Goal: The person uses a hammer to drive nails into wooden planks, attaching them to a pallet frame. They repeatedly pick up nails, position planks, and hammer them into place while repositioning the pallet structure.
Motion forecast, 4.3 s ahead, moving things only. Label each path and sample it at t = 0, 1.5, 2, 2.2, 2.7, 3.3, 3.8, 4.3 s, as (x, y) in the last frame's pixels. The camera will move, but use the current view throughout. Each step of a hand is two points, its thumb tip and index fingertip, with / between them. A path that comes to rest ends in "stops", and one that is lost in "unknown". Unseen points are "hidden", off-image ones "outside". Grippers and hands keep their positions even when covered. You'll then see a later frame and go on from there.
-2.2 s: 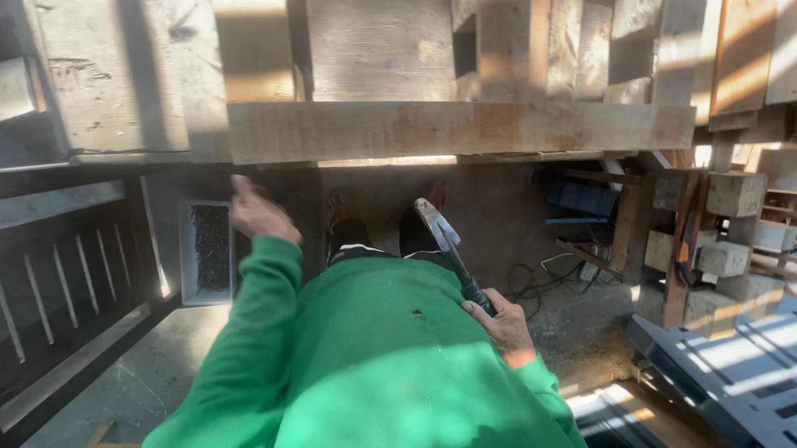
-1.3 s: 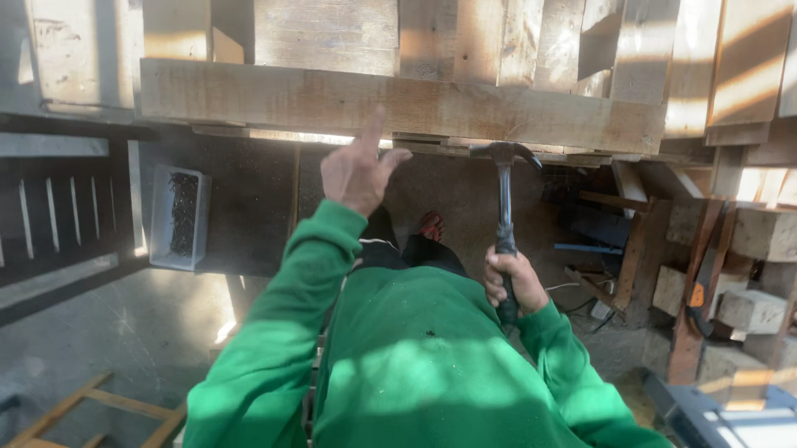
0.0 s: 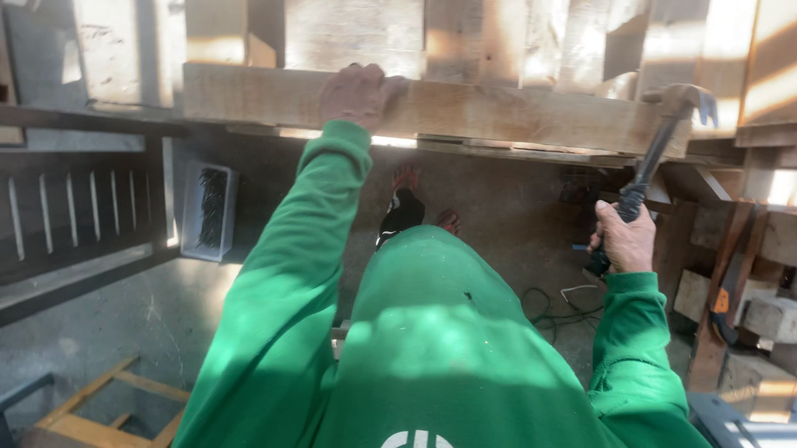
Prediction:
claw hammer with black grip: (648, 168) (499, 229) outside outside outside (556, 143) (509, 211) (513, 200)
left hand: (400, 86)/(370, 94) (443, 145)/(435, 76) (444, 155)/(432, 83) (446, 154)/(432, 84) (436, 138)/(435, 84) (439, 149)/(438, 75) (428, 138)/(434, 73) (427, 135)/(432, 71)
right hand: (599, 201)/(609, 209) (543, 267)/(542, 243) (488, 60)/(505, 36) outside outside (551, 201)/(550, 185) (579, 214)/(557, 189) (583, 212)/(559, 181)

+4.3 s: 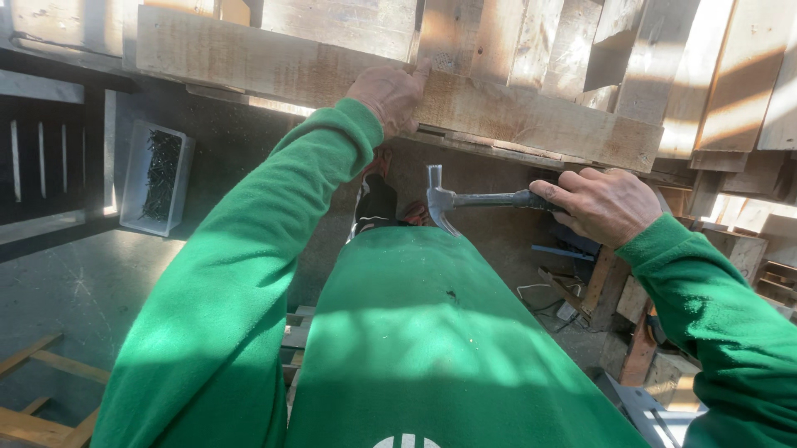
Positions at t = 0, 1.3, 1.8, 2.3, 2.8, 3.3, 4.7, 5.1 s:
claw hammer with black grip: (492, 199) (519, 176) (588, 165) (507, 176) (488, 172) (488, 161) (452, 177) (446, 195)
handful of steel nails: hidden hidden hidden (370, 77) (368, 170) (375, 210) (412, 78) (412, 89)
left hand: (412, 125)/(423, 58) (414, 126)/(423, 59) (406, 120)/(409, 54) (376, 35)/(376, 48) (363, 147)/(375, 134) (374, 187)/(380, 179) (438, 84)/(437, 76) (437, 101)/(442, 92)
right hand: (557, 217)/(537, 185) (545, 226)/(553, 191) (571, 200)/(568, 197) (489, 226)/(491, 212) (466, 221)/(467, 217) (470, 201)/(472, 203) (422, 196)/(420, 198) (413, 232)/(413, 240)

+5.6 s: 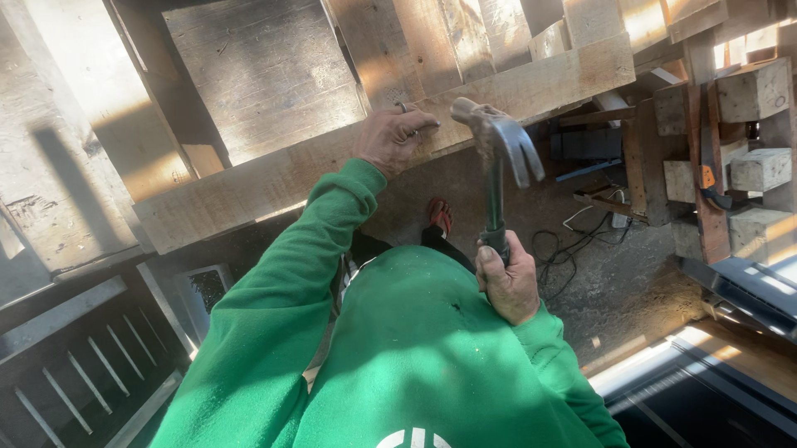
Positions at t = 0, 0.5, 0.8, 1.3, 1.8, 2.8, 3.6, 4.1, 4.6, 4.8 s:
claw hammer with black grip: (494, 197) (481, 193) (498, 226) (485, 215) (406, 215) (720, 263) (573, 238) (467, 145) outside (489, 41)
left hand: (431, 135)/(437, 129) (425, 134)/(434, 129) (354, 69)/(351, 62) (363, 78)/(359, 83) (372, 76)/(369, 94) (374, 73)/(363, 84) (373, 74)/(371, 93) (365, 79)/(368, 99) (350, 77)/(344, 79) (349, 74)/(344, 88)
right hand: (483, 248)/(479, 251) (476, 242)/(476, 254) (496, 269)/(498, 273) (483, 265)/(484, 269) (421, 245)/(433, 225) (547, 229)/(527, 235) (511, 222)/(498, 215) (466, 181)/(472, 197) (545, 5)/outside (559, 36)/(548, 19)

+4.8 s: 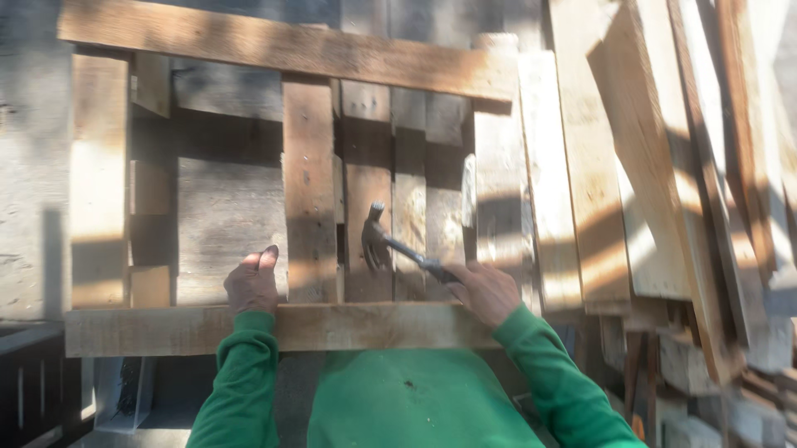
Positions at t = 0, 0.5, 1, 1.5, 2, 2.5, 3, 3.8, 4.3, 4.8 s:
long reddish-brown wooden plank: (293, 50) (309, 46) (336, 82) (314, 75) (323, 94) (334, 98) (336, 92) (322, 109) (329, 101) (333, 76)
left hand: (271, 250)/(269, 254) (232, 77)/(240, 96) (249, 34)/(249, 58) (234, 34)/(240, 58) (244, 43)/(240, 60) (246, 86)/(246, 98) (257, 69)/(265, 83) (259, 61)/(270, 78) (249, 86)/(258, 99) (442, 82)/(426, 26)
right hand: (450, 288)/(450, 268) (504, 102)/(520, 82) (524, 76)/(534, 63) (519, 69)/(523, 60) (533, 64)/(531, 61) (526, 69)/(525, 75) (536, 76)/(535, 67) (520, 91)/(527, 80) (522, 93)/(527, 81) (518, 85)/(522, 79)

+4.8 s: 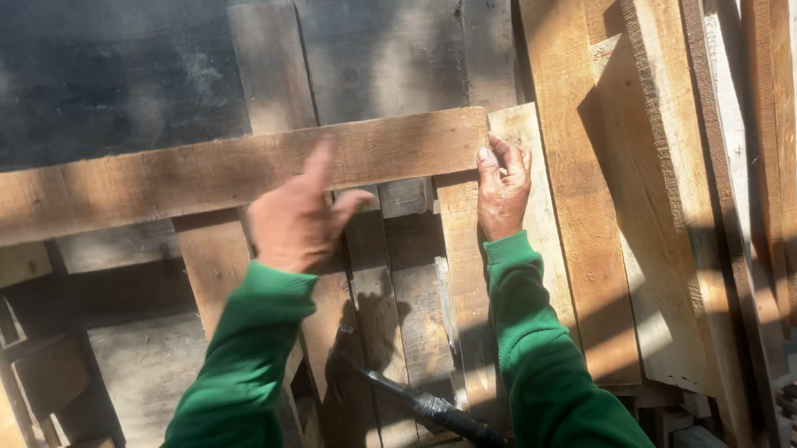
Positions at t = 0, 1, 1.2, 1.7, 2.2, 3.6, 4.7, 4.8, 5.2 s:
claw hammer with black grip: (401, 393) (401, 393) (401, 393) (401, 393) (385, 350) (523, 216) (553, 174) (576, 181) (666, 208)
long reddish-brown wooden plank: (237, 172) (241, 165) (230, 159) (247, 148) stops
handful of steel nails: hidden hidden hidden (338, 245) (331, 293) hidden (437, 80) (426, 67) (420, 63)
single steel nail: hidden hidden hidden hidden hidden (534, 67) (498, 92) stops
left hand: (368, 205)/(323, 136) (454, 170)/(433, 104) (453, 168)/(431, 110) (322, 200)/(355, 201) (318, 263)/(328, 251) (497, 84)/(497, 75) (453, 57)/(459, 48) (441, 53)/(445, 43) (431, 44)/(426, 41)
right hand: (481, 155)/(485, 140) (485, 142)/(484, 128) (483, 143)/(480, 131) (438, 304)/(431, 290) (411, 386)/(411, 362) (518, 260)/(513, 250) (537, 219)/(523, 219) (532, 219)/(522, 222) (712, 206)/(677, 192)

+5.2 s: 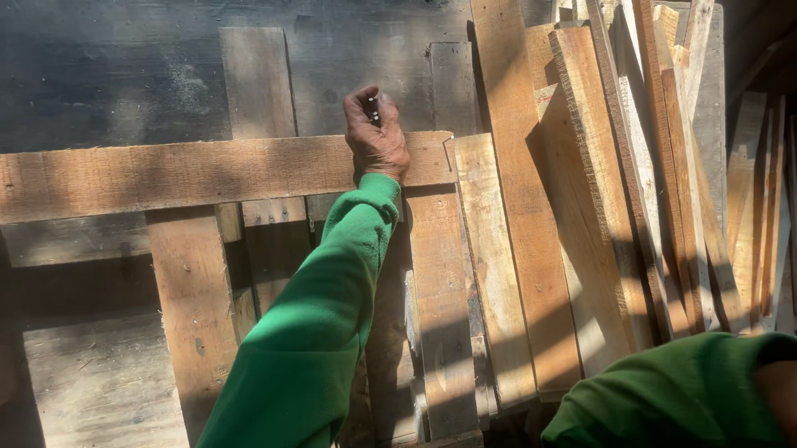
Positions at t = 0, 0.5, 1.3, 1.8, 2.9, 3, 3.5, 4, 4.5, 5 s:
claw hammer with black grip: (593, 252) (750, 306) (443, 234) (291, 310) outside outside outside outside outside (5, 320)
long reddish-brown wooden plank: (205, 174) (205, 174) (205, 174) (205, 174) (205, 174) (205, 174) (205, 174) (190, 165) (244, 148) (256, 179)
handful of steel nails: (375, 112) (373, 117) (335, 165) (117, 372) hidden hidden hidden hidden hidden hidden
left hand: (386, 96)/(381, 94) (381, 101)/(384, 109) (311, 132)/(320, 133) (79, 368)/(95, 353) outside outside outside outside outside outside
right hand: (626, 250)/(599, 238) (659, 252)/(616, 236) (462, 275)/(453, 294) (325, 348)/(327, 350) (17, 336)/(41, 339) (6, 326)/(34, 326) outside outside outside (19, 387)/(41, 396)

